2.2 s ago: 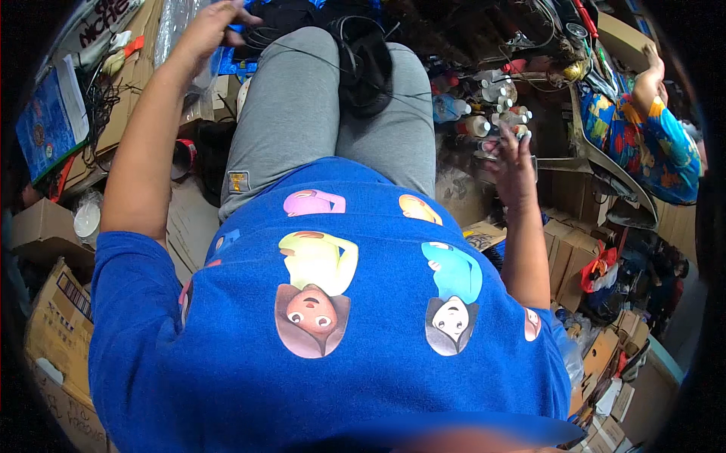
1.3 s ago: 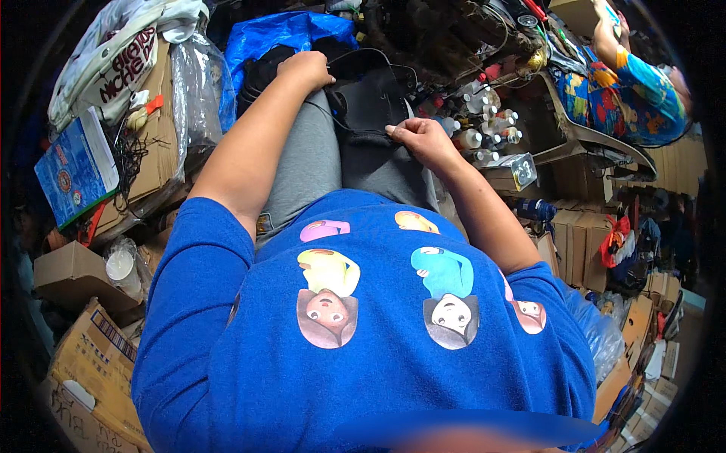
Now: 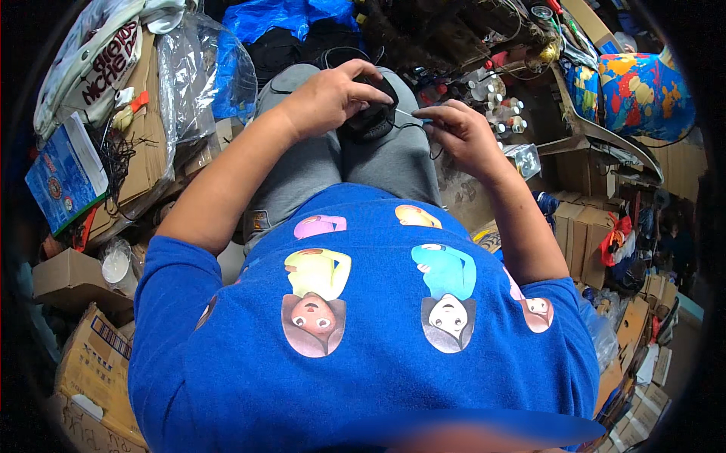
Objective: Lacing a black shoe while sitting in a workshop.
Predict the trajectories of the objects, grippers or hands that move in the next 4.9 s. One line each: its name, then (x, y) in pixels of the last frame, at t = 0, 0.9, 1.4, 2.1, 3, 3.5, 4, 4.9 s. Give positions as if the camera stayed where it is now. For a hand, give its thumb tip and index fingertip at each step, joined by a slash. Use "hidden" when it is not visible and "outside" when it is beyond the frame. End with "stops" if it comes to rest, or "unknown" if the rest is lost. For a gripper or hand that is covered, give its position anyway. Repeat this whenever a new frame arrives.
thin black lace: (406, 125) (401, 122) (386, 116) (368, 116) (377, 118) (376, 118) (383, 119) (398, 119)
left hand: (362, 106)/(386, 99) (366, 109)/(386, 103) (370, 115)/(382, 102) (338, 118)/(345, 109) (349, 119)/(361, 112) (352, 122)/(356, 110) (368, 117)/(367, 109) (359, 121)/(369, 110)
right hand: (426, 127)/(421, 121) (419, 122)/(404, 113) (396, 124)/(388, 113) (412, 134)/(392, 119) (409, 122)/(390, 116) (395, 127)/(389, 114) (389, 121)/(395, 120) (430, 94)/(430, 87)

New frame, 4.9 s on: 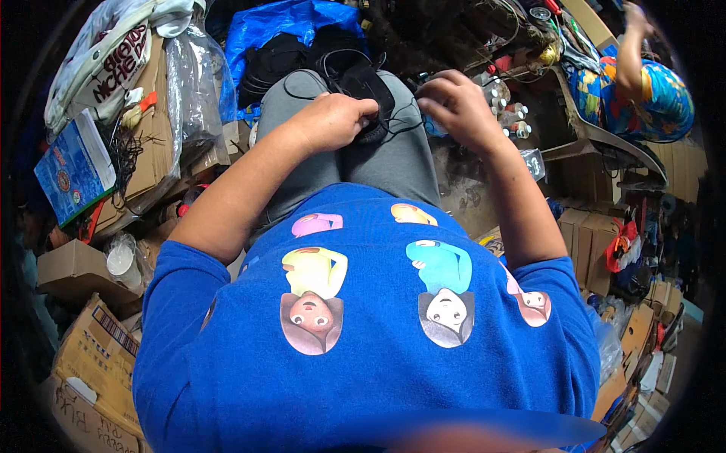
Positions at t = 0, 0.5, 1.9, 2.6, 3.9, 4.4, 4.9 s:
thin black lace: (397, 122) (364, 115) (390, 112) (384, 123) (380, 116) (370, 119) (348, 96)
left hand: (359, 124)/(369, 114) (282, 119)/(286, 114) (374, 113)/(377, 103) (361, 126)/(382, 119) (295, 30)/(303, 61) (233, 46)/(239, 63) (325, 70)/(305, 63)
right hand: (428, 97)/(429, 90) (433, 128)/(430, 123) (406, 110)/(401, 102) (406, 131)/(392, 128) (443, 141)/(442, 144) (498, 135)/(476, 135) (382, 117)/(386, 99)

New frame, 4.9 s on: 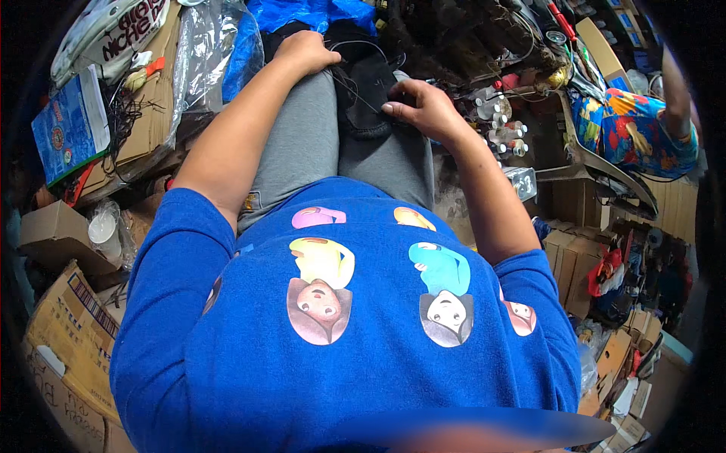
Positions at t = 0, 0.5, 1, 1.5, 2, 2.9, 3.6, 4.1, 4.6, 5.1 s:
thin black lace: (354, 91) (351, 91) (383, 122) (404, 132) (405, 130) (391, 122) (360, 105) (385, 122) stops
left hand: (336, 61)/(317, 52) (364, 53)/(356, 38) (373, 140)/(369, 125) (369, 119)/(378, 107) (374, 107)/(392, 102) (377, 115)/(388, 105) (307, 109)/(331, 99) (354, 114)/(365, 110) (358, 116)/(368, 111) (361, 121)/(364, 119)
right hand: (386, 114)/(392, 98) (389, 116)/(399, 122) (400, 128)/(412, 137) (443, 136)/(443, 133) (429, 133)/(419, 121) (397, 128)/(397, 119) (407, 147)/(391, 128) (414, 131)/(396, 119) (411, 132)/(394, 120) (402, 132)/(392, 119)

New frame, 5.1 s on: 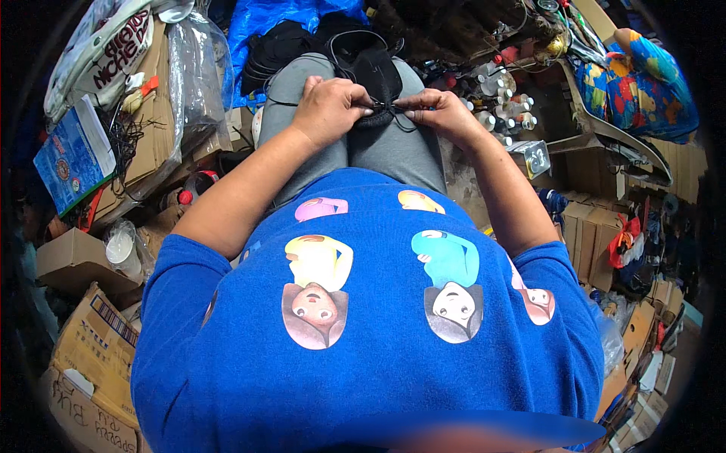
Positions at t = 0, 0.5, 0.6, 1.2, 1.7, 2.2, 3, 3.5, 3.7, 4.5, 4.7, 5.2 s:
black shoe: (371, 79) (373, 78) (373, 76) (370, 76) (369, 77) (365, 83) (365, 83) (360, 65) (354, 70) (363, 80) (365, 83) (368, 82)
thin black lace: (386, 108) (387, 105) (387, 106) (400, 112) (394, 109) (368, 105) (366, 104) (377, 101) (372, 99) (395, 101) (392, 102) (387, 109)
left hand: (363, 110)/(366, 108) (373, 110)/(370, 98) (379, 112)/(376, 101) (371, 104)/(373, 95) (368, 107)/(372, 99) (267, 113)/(277, 103) (218, 106)/(212, 94) (324, 101)/(315, 95) (322, 105)/(312, 99) (375, 101)/(382, 82) (375, 102)/(379, 92) (369, 108)/(385, 102)
right hand: (406, 117)/(395, 105) (400, 109)/(394, 100) (397, 106)/(397, 102) (423, 122)/(424, 117) (413, 102)/(413, 99) (467, 116)/(467, 111) (524, 153)/(518, 143) (424, 95)/(420, 96) (439, 88)/(431, 89) (418, 96)/(414, 89) (411, 99)/(405, 91) (408, 117)/(398, 107)

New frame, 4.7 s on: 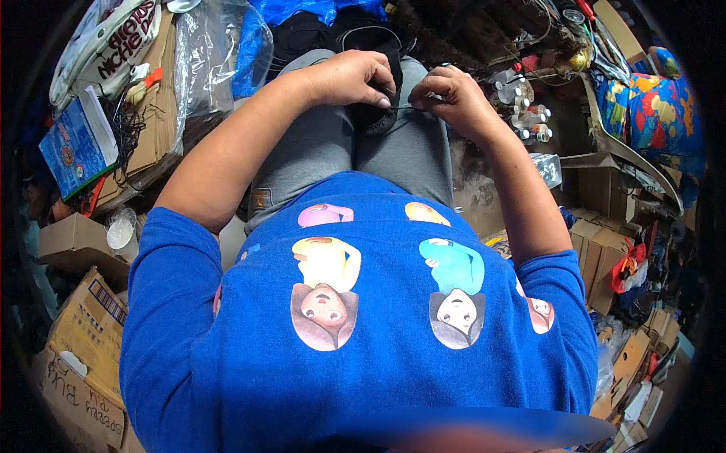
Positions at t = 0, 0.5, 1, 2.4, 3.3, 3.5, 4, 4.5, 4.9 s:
black shoe: (374, 84) (378, 84) (378, 87) (379, 95) (377, 83) (382, 74) (397, 75) (389, 80) (389, 83)
thin black lace: (402, 106) (396, 113) (396, 112) (403, 116) (367, 75) (370, 76) (376, 90) (399, 109) (417, 119)
left hand: (384, 105)/(388, 94) (377, 111)/(395, 105) (377, 103)/(390, 93) (315, 23)/(315, 59) (358, 51)/(327, 46) (347, 45)/(335, 43) (357, 51)/(349, 35) (388, 135)/(390, 115) (385, 138)/(386, 118)
right hand: (422, 104)/(416, 95) (417, 123)/(407, 112) (421, 114)/(411, 112) (449, 144)/(459, 153) (394, 106)/(407, 73) (395, 106)/(407, 98) (412, 107)/(427, 119) (420, 106)/(444, 106) (437, 134)/(456, 141)

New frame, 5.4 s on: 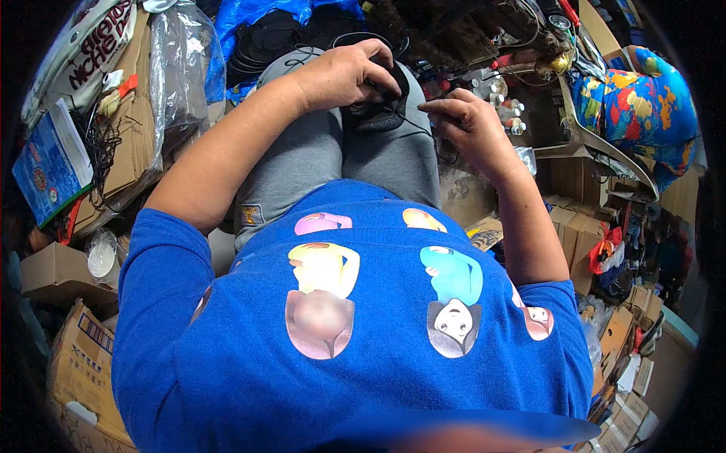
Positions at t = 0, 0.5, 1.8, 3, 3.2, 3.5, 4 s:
thin black lace: (406, 120) (405, 120) (384, 107) (393, 112) (394, 115) (391, 109) (398, 111)
left hand: (374, 96)/(397, 90) (377, 101)/(392, 93) (346, 100)/(374, 87) (371, 103)/(382, 100) (371, 118)/(384, 112) (368, 111)/(371, 99) (375, 103)/(376, 97)
right hand: (436, 121)/(424, 108) (427, 117)/(417, 108) (422, 139)/(409, 121) (421, 128)/(403, 112) (416, 131)/(404, 116) (410, 123)/(403, 108) (412, 114)/(416, 114)

